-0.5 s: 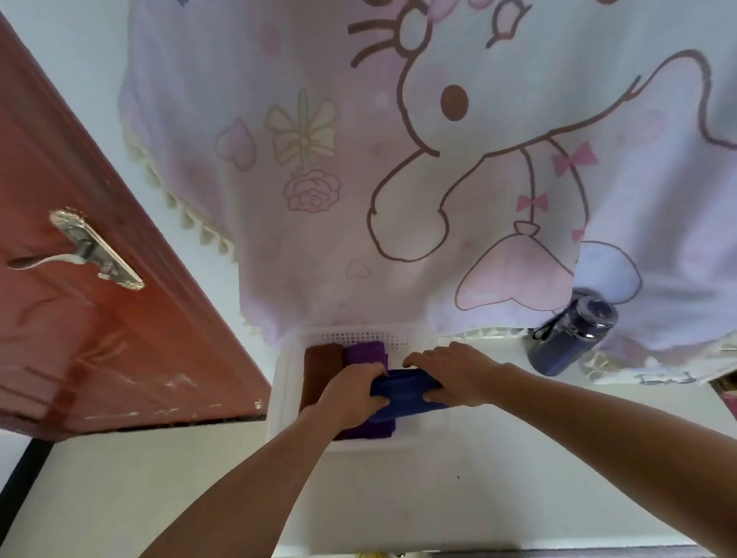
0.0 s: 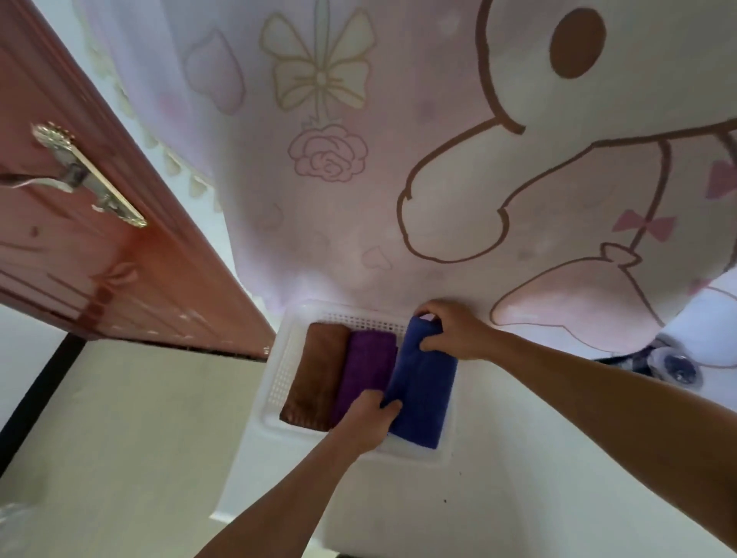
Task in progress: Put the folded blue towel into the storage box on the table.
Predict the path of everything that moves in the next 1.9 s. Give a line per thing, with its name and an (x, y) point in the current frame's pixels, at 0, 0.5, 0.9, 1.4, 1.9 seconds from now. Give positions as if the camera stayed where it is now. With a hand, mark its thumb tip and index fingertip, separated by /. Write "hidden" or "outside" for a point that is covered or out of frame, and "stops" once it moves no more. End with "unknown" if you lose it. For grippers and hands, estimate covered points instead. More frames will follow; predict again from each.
folded blue towel: (421, 382) (414, 393) (410, 394) (408, 391) (406, 400)
left hand: (400, 404)/(392, 420) (396, 407)/(388, 399) (423, 447)/(412, 419) (318, 419)/(309, 420) (299, 452)/(275, 464)
right hand: (423, 346)/(415, 319) (406, 358)/(404, 335) (420, 372)/(401, 347) (399, 424)/(399, 407) (386, 473)/(393, 463)

